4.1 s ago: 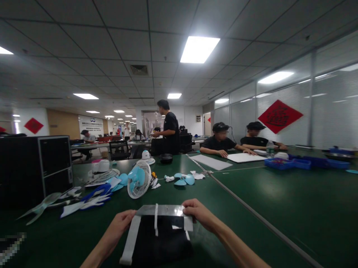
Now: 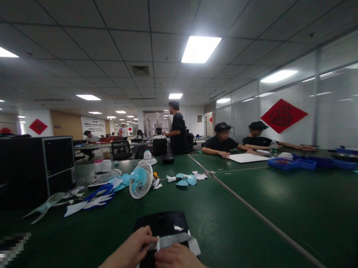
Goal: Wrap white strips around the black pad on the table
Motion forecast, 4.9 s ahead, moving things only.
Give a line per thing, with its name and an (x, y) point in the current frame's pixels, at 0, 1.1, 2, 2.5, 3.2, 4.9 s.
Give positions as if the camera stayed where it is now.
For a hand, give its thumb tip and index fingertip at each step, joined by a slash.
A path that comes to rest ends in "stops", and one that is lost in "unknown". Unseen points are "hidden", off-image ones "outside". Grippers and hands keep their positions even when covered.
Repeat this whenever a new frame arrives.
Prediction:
black pad: (161, 238) (161, 238) (161, 238) (161, 238) (160, 240) (255, 233)
joined white and translucent strips: (159, 241) (159, 242) (159, 242) (158, 242) (158, 242) (240, 224)
left hand: (150, 248)/(159, 250) (140, 249)/(148, 248) (134, 253)/(140, 248) (127, 227)/(126, 231) (122, 228)/(122, 230) (122, 230)/(123, 227)
right hand: outside (186, 243)/(181, 248) (192, 241)/(186, 242) (185, 226)/(182, 225) (161, 222)/(159, 218) (270, 246)/(274, 254)

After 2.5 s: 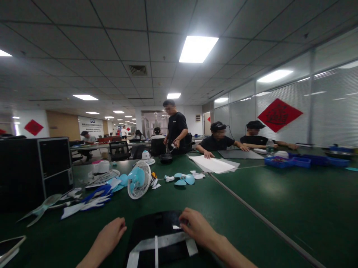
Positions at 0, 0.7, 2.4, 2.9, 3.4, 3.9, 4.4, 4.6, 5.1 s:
black pad: (159, 238) (159, 240) (251, 231) stops
joined white and translucent strips: (157, 242) (157, 242) (237, 222) (225, 202) (215, 186) (207, 173) (201, 193) stops
left hand: (126, 227)/(125, 231) (120, 229)/(120, 231) (120, 230)/(121, 227) (121, 229)/(122, 225) (120, 229)/(122, 224) (120, 229)/(122, 224) (121, 229)/(123, 227) stops
right hand: (183, 226)/(180, 225) (159, 222)/(158, 218) (266, 243)/(270, 251) unknown

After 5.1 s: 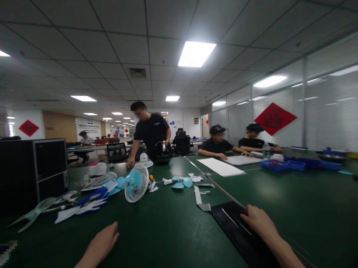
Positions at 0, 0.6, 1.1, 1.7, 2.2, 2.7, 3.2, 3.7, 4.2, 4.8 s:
black pad: (244, 234) (243, 225) (174, 243) (155, 248) (157, 246) (157, 244) (157, 242) (155, 247) stops
joined white and translucent strips: (198, 196) (198, 196) (198, 196) (198, 196) (198, 194) (202, 190) (200, 182) (158, 207) (152, 222) (154, 249)
left hand: (116, 233)/(118, 232) (117, 234)/(118, 231) (121, 230)/(120, 232) (137, 245)/(139, 226) (138, 251)/(139, 226) (139, 246)/(138, 224) (139, 244)/(137, 222) (126, 209)/(137, 212) (136, 220)/(138, 227) (137, 254)/(131, 258)
right hand: (244, 213)/(246, 216) (252, 212)/(252, 215) (176, 228)/(175, 224) (165, 216)/(164, 208) (197, 206)/(198, 201) (207, 198)/(205, 201) (206, 185)/(205, 188) (184, 207)/(184, 210) (179, 219)/(178, 221) (184, 242)/(182, 241)

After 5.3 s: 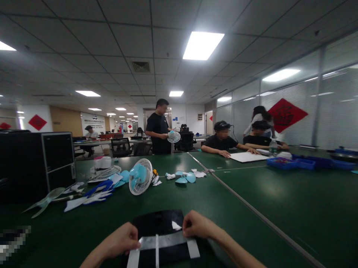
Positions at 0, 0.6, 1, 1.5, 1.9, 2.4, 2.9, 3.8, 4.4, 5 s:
left hand: (140, 246)/(135, 248) (143, 245)/(150, 243) (147, 243)/(157, 246) (148, 244)/(159, 246) (149, 244)/(158, 246) (148, 244)/(157, 249) (147, 243)/(156, 248) (145, 244)/(156, 249) (143, 245)/(148, 250) (135, 248)/(143, 250)
right hand: (186, 235)/(183, 234) (187, 237)/(183, 233) (186, 236)/(182, 233) (166, 259)/(157, 256) (164, 264)/(158, 262) outside outside (170, 259)/(160, 254) (184, 245)/(180, 255) (186, 239)/(184, 247)

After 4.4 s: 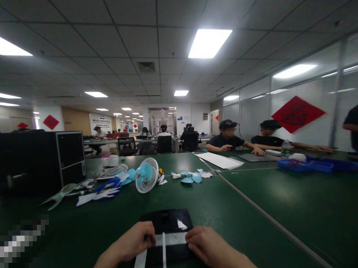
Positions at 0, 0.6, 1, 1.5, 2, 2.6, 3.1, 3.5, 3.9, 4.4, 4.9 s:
black pad: (166, 237) (166, 237) (166, 237) (166, 237) (168, 235) (167, 233) (225, 220) (249, 231) (257, 232) stops
joined white and translucent strips: (164, 239) (165, 239) (164, 239) (164, 238) (164, 240) (164, 240) (216, 210) (239, 221) stops
left hand: (150, 243)/(156, 248) (143, 245)/(151, 247) (141, 245)/(149, 247) (145, 228)/(145, 233) (133, 210)/(131, 213) (128, 216)/(127, 218) stops
right hand: (192, 245)/(188, 254) (193, 239)/(191, 247) (192, 237)/(191, 245) (195, 231)/(189, 229) (172, 222)/(167, 214) (167, 219)/(165, 215) (228, 202)/(227, 202) (255, 213)/(254, 216) (261, 219)/(264, 224) (276, 260)/(274, 254) (271, 252)/(267, 247)

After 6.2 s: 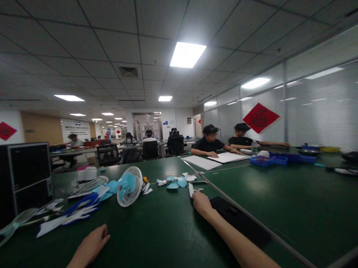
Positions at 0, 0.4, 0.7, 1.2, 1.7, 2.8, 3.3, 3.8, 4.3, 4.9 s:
black pad: (230, 224) (230, 224) (232, 228) (243, 231) (205, 236) (151, 255) stops
joined white and translucent strips: (191, 191) (191, 193) (191, 193) (191, 193) (191, 193) (191, 193) (191, 193) (203, 179) (166, 184) (146, 213)
left hand: (107, 237)/(106, 239) (108, 236)/(106, 239) (107, 235)/(106, 239) (108, 235)/(106, 239) (108, 236)/(106, 239) (135, 266)/(139, 234) (135, 266)/(139, 234) (135, 264)/(139, 232) (130, 223)/(132, 212) (129, 215)/(132, 221)
right hand: (191, 198)/(192, 193) (207, 198)/(208, 196) (230, 210)/(232, 209) (249, 214)/(250, 219) (208, 215)/(205, 215) (157, 240)/(155, 228) (192, 203)/(194, 200) (210, 186)/(209, 188) (189, 191)/(189, 193) (172, 210)/(173, 213)

